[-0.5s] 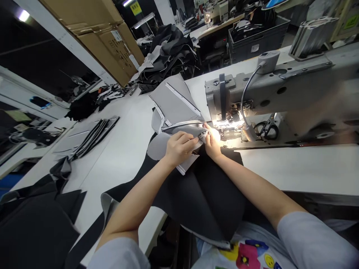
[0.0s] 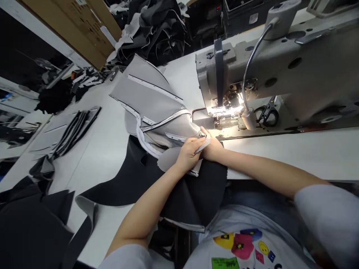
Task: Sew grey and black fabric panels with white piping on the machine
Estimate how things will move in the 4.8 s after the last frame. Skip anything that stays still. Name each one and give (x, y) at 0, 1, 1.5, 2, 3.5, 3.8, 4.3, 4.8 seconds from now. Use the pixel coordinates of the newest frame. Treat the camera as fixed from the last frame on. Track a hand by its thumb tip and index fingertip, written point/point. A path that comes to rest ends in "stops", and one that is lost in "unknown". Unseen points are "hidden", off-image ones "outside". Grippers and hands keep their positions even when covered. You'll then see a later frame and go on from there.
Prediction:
grey and black fabric panels with white piping: (165, 149) (180, 123) (192, 121) (205, 120) (176, 134) stops
left hand: (201, 146)/(208, 142) (217, 139)/(221, 134) unknown
right hand: (199, 167)/(194, 152) (221, 150)/(218, 147) unknown

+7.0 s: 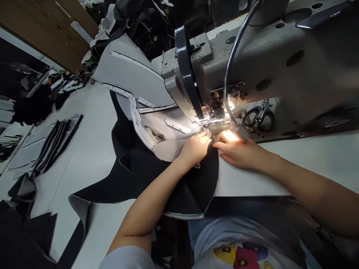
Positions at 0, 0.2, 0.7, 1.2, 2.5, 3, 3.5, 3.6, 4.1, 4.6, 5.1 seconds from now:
grey and black fabric panels with white piping: (157, 146) (157, 148) (158, 147) (157, 146) (155, 139) (159, 138) (158, 133) (158, 132) (156, 128) (152, 127) (149, 128)
left hand: (209, 139)/(210, 141) (208, 139)/(211, 137) (207, 138)/(210, 135) (207, 139)/(210, 137) (194, 155)/(200, 138) unknown
right hand: (219, 150)/(214, 148) (212, 161)/(205, 160) (210, 160)/(201, 156) (208, 160)/(202, 157) (200, 186)/(190, 180) (196, 187)/(194, 184) (195, 190)/(196, 181) (193, 190)/(196, 175) (207, 168)/(201, 162) (213, 152)/(207, 146) (199, 176)/(194, 177)

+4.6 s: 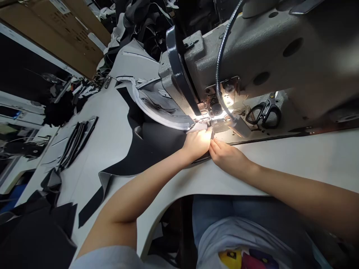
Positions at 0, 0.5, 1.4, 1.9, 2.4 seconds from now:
grey and black fabric panels with white piping: (156, 126) (154, 127) (149, 162) (152, 153) (154, 147)
left hand: (207, 137)/(209, 129) (154, 156)/(165, 148) (198, 215)/(191, 211) (203, 147)/(204, 144) (204, 138)/(209, 133)
right hand: (215, 150)/(209, 144) (200, 173)/(196, 174) (209, 164)/(198, 162) (212, 176)/(204, 169) (211, 165)/(203, 158)

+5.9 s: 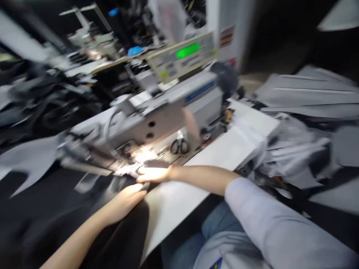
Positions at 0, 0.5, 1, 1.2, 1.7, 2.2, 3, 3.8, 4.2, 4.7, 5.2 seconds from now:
grey and black fabric panels with white piping: (62, 205) (65, 236) (69, 229) (70, 227) (69, 229) (72, 228) (67, 246) outside outside outside outside
right hand: (136, 180)/(144, 179) (152, 185)/(148, 182) (154, 191)/(144, 188) (156, 193)/(142, 182) (153, 187)/(144, 186) (151, 186)/(143, 184) (146, 192)/(144, 195) (143, 222)/(124, 233) (91, 247)/(75, 243) (138, 266)/(138, 259) (166, 238)/(150, 238)

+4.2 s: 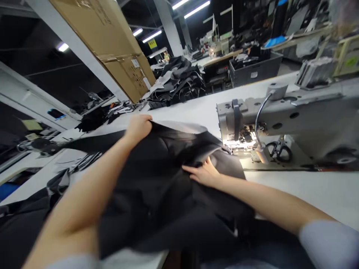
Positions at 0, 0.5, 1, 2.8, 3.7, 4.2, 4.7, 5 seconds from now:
grey and black fabric panels with white piping: (171, 179) (161, 198) (176, 205) (189, 196) (177, 196) (171, 204) (173, 199) (175, 196)
left hand: (148, 129)/(153, 131) (175, 247)/(180, 251) (228, 162)/(224, 163) (225, 167)/(231, 160) (240, 189)/(240, 162) (217, 182)/(222, 175) (220, 180)/(224, 177) (225, 178)/(229, 179)
right hand: (191, 175)/(185, 166) (210, 212)/(209, 208) (235, 216)/(222, 203) (230, 194)/(226, 192) unknown

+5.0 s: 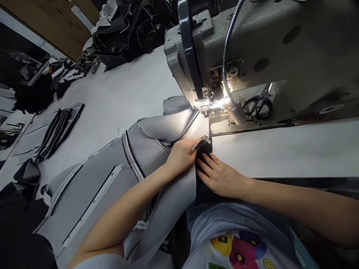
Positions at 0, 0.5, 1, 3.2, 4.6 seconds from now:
grey and black fabric panels with white piping: (137, 176) (138, 170) (138, 157) (142, 156) (147, 148)
left hand: (197, 147)/(202, 147) (201, 147)/(208, 149) (199, 129)/(206, 127) (191, 136)/(198, 137) unknown
right hand: (204, 178)/(196, 169) (204, 173)/(198, 167) (207, 150)/(198, 146) (194, 175)/(191, 167) (211, 151)/(199, 144)

